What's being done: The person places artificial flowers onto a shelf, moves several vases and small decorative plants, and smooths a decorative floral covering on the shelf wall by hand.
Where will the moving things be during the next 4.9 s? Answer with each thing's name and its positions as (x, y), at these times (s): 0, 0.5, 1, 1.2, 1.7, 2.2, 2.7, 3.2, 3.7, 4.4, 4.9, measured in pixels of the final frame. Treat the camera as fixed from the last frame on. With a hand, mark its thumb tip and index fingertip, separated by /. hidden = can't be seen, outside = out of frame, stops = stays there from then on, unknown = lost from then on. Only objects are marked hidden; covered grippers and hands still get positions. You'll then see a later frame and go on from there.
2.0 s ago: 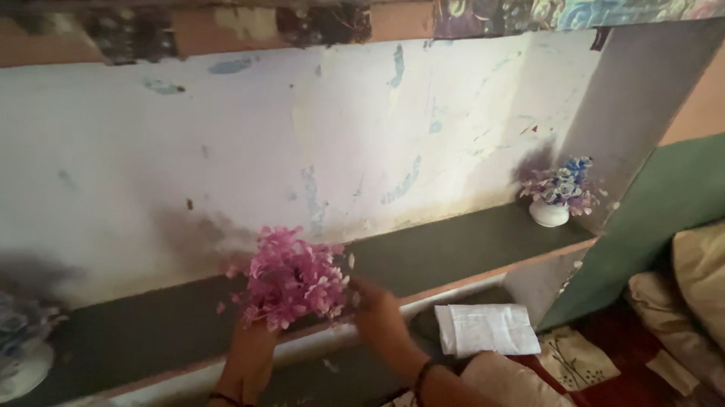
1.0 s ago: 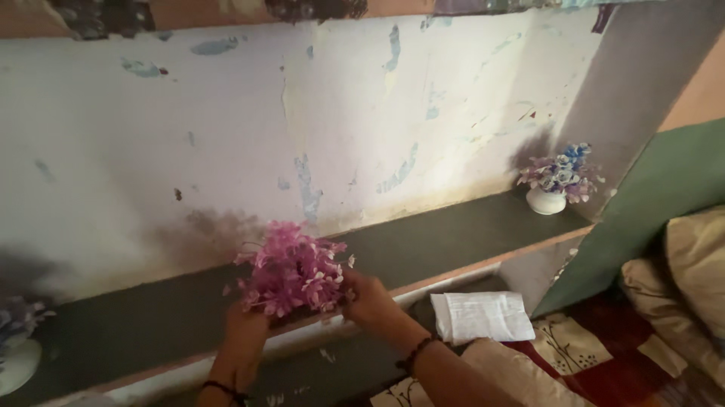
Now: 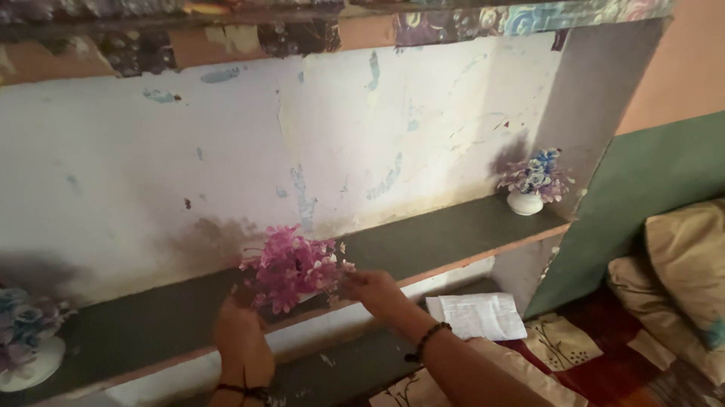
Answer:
blue and purple flowers in white vase: (532, 182) (532, 182) (532, 182) (532, 182) (516, 182) (504, 193) (491, 215) (530, 265) (549, 283) (506, 269) (482, 281)
left hand: (252, 320)/(255, 295) (326, 228)/(302, 191) (441, 193)/(434, 194) (453, 191)/(453, 193) (465, 223)/(470, 226) (463, 226)/(476, 234) (464, 246)/(465, 238) (509, 285)/(492, 260) (485, 277)/(488, 265) (497, 307)/(483, 277) (485, 302)/(478, 278)
right hand: (345, 287)/(341, 277) (387, 252)/(405, 214) (466, 222)/(506, 195) (481, 211)/(525, 193) (492, 202)/(534, 199) (484, 215)/(502, 214) (483, 258)/(481, 249) (526, 296)/(505, 282) (538, 297)/(505, 264) (524, 299)/(517, 295) (562, 230)/(537, 249)

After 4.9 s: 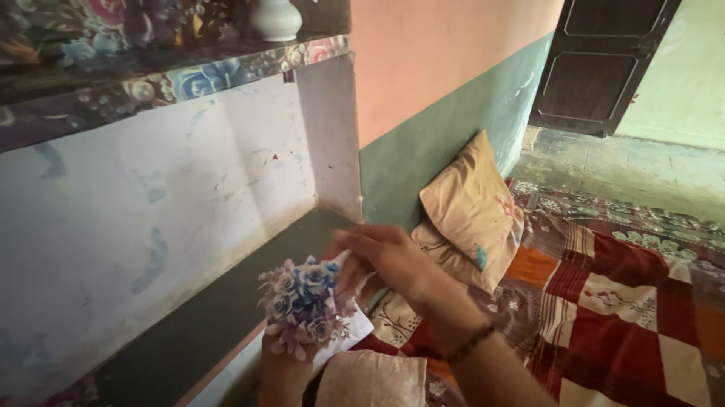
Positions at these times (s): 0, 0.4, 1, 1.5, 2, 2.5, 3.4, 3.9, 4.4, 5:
blue and purple flowers in white vase: (304, 308) (329, 314) (301, 297) (265, 267) (268, 260) (280, 278) (267, 288) (304, 234) (319, 224) (322, 217)
left hand: (322, 320)/(311, 297) (328, 322)/(318, 297) (316, 304)/(311, 282) (277, 295)/(275, 284) (292, 300)/(292, 277) (297, 301)/(291, 280) (275, 307)/(270, 292) (298, 273)/(292, 259) (318, 251)/(315, 246) (314, 270)/(285, 243)
right hand: (341, 236)/(333, 258) (301, 222)/(326, 195) (309, 221)/(305, 198) (313, 293)/(329, 236) (312, 268)/(308, 249) (301, 294)/(306, 269) (286, 327)/(296, 287) (308, 267)/(323, 243) (325, 252)/(338, 236) (316, 265)/(350, 233)

